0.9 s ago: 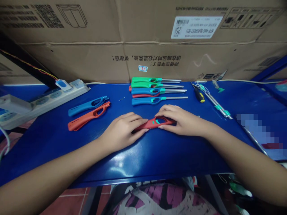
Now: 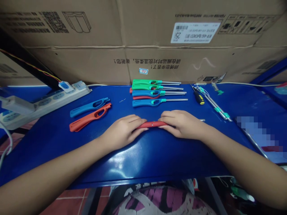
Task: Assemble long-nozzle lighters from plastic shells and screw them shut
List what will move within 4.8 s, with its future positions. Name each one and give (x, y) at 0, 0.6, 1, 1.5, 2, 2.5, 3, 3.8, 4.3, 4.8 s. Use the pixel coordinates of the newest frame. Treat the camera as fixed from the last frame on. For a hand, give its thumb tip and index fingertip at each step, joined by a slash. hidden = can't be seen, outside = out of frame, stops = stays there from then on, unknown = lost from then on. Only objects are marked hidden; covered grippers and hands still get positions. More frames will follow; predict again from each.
red long-nozzle lighter: (155, 124) (156, 121) (155, 128) (155, 122) (153, 117) (152, 119) (155, 122) (160, 124) (157, 126) (165, 125)
black and yellow screwdriver: (197, 97) (197, 97) (197, 97) (197, 97) (197, 97) (197, 97) (197, 97) (181, 84) (136, 100) (168, 86)
left hand: (146, 130)/(149, 123) (145, 125)/(145, 122) (149, 134)/(144, 129) (147, 130)/(141, 129) (144, 126)/(143, 123) (145, 126)/(143, 126) (144, 126)/(146, 119) (144, 127)/(149, 119) (145, 131)/(153, 122) (150, 133)/(155, 123)
right hand: (161, 127)/(158, 125) (163, 123)/(166, 122) (160, 125)/(160, 126) (165, 125)/(165, 120) (169, 117)/(168, 117) (166, 119)/(165, 119) (168, 119)/(168, 114) (189, 86)/(182, 83) (141, 102)/(138, 100) (174, 81)/(171, 85)

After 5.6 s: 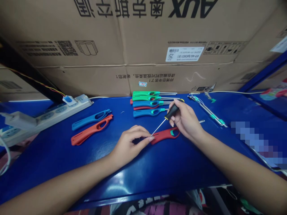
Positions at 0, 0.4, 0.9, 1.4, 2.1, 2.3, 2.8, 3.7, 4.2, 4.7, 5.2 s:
black and yellow screwdriver: (169, 116) (169, 116) (171, 117) (173, 125) (174, 122) (174, 121) (174, 123) (171, 119) (167, 122) (171, 118) (171, 119)
tiny metal screw: (152, 136) (152, 139) (153, 141) (156, 148) (156, 147) (156, 147) (156, 146) (155, 143) (156, 142) (154, 136) (155, 136)
left hand: (153, 139)/(154, 141) (153, 141)/(155, 141) (153, 143)/(156, 142) (155, 152)/(158, 153) (154, 151)/(158, 154) (154, 151)/(158, 152) (156, 149)/(158, 150) (156, 146)/(157, 147) (154, 145)/(155, 132) (154, 146)/(157, 131) (154, 145)/(158, 133)
right hand: (174, 98)/(171, 106) (173, 99)/(171, 108) (175, 100)/(174, 108) (174, 112)/(173, 113) (177, 107)/(175, 108) (177, 106)/(176, 108) (168, 119)/(167, 113) (168, 125)/(168, 97) (163, 129)/(163, 103) (166, 125)/(170, 100) (164, 128)/(169, 101)

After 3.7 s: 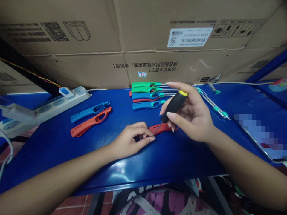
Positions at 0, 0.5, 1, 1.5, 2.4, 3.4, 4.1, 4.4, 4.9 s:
tiny metal screw: (153, 136) (154, 134) (152, 128) stops
left hand: (155, 139)/(156, 139) (153, 137)/(154, 124) (153, 138)/(156, 124) (154, 137)/(157, 126) (152, 135)/(153, 131) (151, 135)/(152, 130) (151, 135)/(152, 130) (152, 133)/(151, 127) (150, 132)/(152, 131)
right hand: (168, 117)/(169, 86) (162, 121)/(162, 92) (165, 117)/(170, 89) (163, 120)/(169, 90) (165, 117)/(171, 90) (166, 118)/(171, 91) (165, 119)/(170, 92) (165, 121)/(171, 95) (166, 120)/(172, 95)

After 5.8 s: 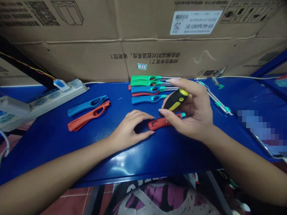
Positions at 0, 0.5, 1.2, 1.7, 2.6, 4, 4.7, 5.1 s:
black and yellow screwdriver: (170, 104) (170, 104) (168, 107) (164, 103) (168, 105) (162, 106) stops
left hand: (153, 133)/(155, 119) (153, 133)/(156, 120) (152, 132)/(155, 121) (154, 133)/(157, 123) (157, 132)/(160, 122) stops
right hand: (162, 114)/(170, 82) (162, 113)/(169, 83) (161, 117)/(169, 87) (162, 116)/(159, 83) (159, 109)/(153, 93) (169, 103)/(151, 91) (168, 102)/(152, 85) (168, 106)/(150, 92)

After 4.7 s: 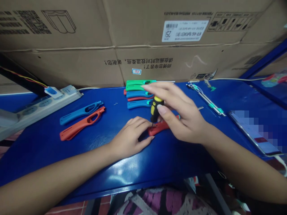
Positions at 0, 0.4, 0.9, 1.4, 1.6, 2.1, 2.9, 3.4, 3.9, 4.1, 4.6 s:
black and yellow screwdriver: (155, 112) (156, 114) (161, 114) (158, 113) (159, 113) (157, 113) (156, 111) (159, 114) (156, 113) (159, 114) (160, 115)
right hand: (161, 109)/(145, 93) (161, 113)/(142, 99) (160, 114)/(148, 101) (162, 111)/(144, 98) (162, 111)/(145, 98) (153, 117)/(145, 103) (163, 107)/(143, 95) (156, 119)/(145, 108) (162, 111)/(142, 102) (157, 119)/(143, 104) (160, 112)/(144, 99)

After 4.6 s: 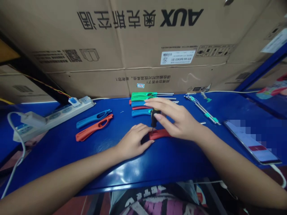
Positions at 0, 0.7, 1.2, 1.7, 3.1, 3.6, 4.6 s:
red long-nozzle lighter: (165, 133) (158, 124) (149, 109) stops
black and yellow screwdriver: (154, 118) (196, 92) (187, 105) hidden (186, 107) stops
blue plastic shell half: (94, 118) (94, 118) (94, 118) (94, 118) (146, 128) (150, 125) (158, 136)
blue plastic shell half: (94, 121) (94, 121) (94, 121) (94, 121) (146, 130) (150, 123) (153, 123)
left hand: (154, 141)/(156, 132) (145, 127)/(147, 122) (139, 112)/(140, 109) (139, 112)/(139, 106) (144, 134)/(149, 126) (147, 128)/(150, 120) (147, 127)/(149, 120)
right hand: (157, 117)/(146, 108) (192, 92)/(192, 91) (187, 109)/(183, 106) (176, 108)/(173, 101) (161, 131)/(158, 126) (164, 127)/(165, 125) (166, 131)/(175, 129)

